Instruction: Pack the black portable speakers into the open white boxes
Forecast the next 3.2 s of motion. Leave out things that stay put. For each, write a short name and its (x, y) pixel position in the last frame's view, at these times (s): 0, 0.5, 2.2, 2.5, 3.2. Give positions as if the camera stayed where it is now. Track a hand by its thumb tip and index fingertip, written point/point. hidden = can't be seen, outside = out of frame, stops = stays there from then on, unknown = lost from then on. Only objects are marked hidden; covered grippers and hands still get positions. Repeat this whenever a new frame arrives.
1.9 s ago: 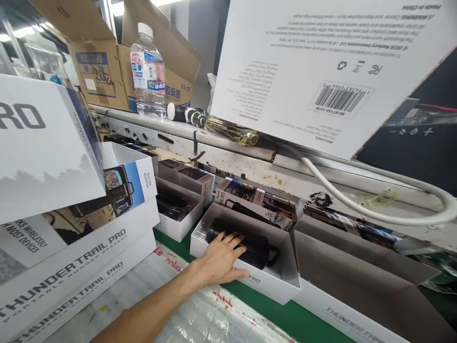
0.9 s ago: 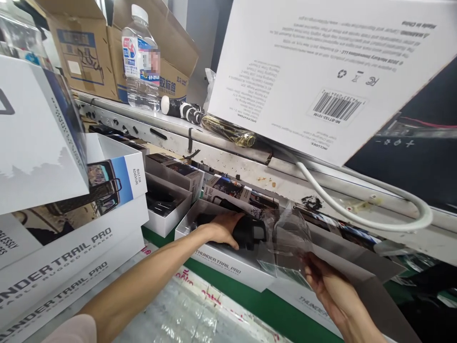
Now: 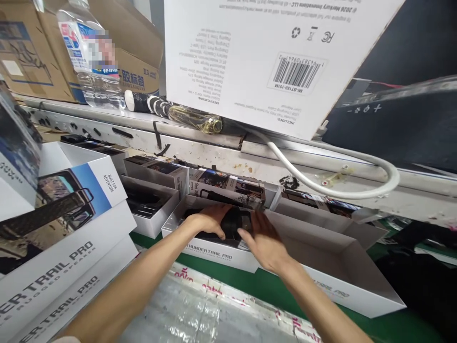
black portable speaker: (221, 222) (213, 228) (209, 218) stops
left hand: (223, 242)/(234, 210) (228, 244)/(229, 226) (256, 266)/(265, 250) (260, 261)/(267, 226) (261, 271)/(267, 241)
right hand: (242, 230)/(253, 213) (242, 231)/(245, 222) unknown

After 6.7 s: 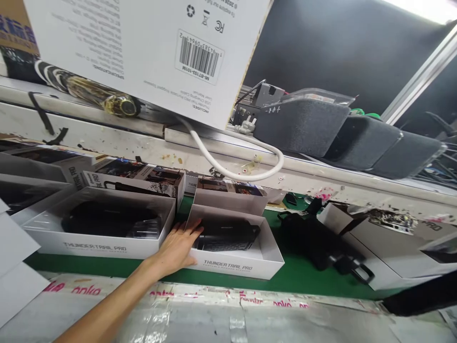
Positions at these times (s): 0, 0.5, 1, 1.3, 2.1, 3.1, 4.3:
black portable speaker: (225, 234) (230, 235) (219, 228) (217, 234) (200, 216) (186, 242) (199, 226)
clear plastic insert: hidden hidden (301, 257) (267, 235) (259, 238) (235, 249) (234, 239)
open white box: (230, 243) (230, 243) (219, 242) (219, 242) (219, 242) (202, 250) (202, 239)
left hand: (191, 261)/(204, 228) (189, 258)/(200, 226) (231, 251)/(233, 220) (224, 257)/(233, 224) (214, 237)/(220, 204) (211, 242)/(211, 217) (192, 254)/(192, 237)

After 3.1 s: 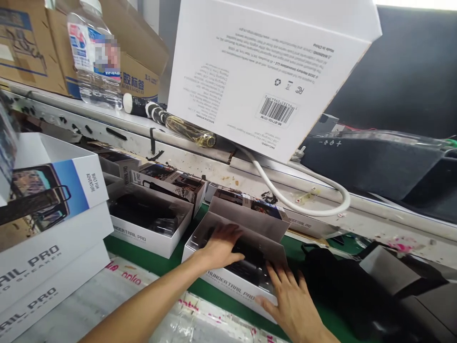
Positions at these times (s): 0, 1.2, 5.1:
black portable speaker: (239, 255) (251, 243) (251, 243)
black portable speaker: (382, 310) (382, 310) outside
clear plastic insert: (266, 276) (267, 263) (235, 247)
open white box: (236, 267) (234, 255) (195, 236)
left hand: (243, 261)/(244, 234) (223, 268)/(225, 250) unknown
right hand: (258, 293)/(266, 263) (272, 254)/(272, 249) outside

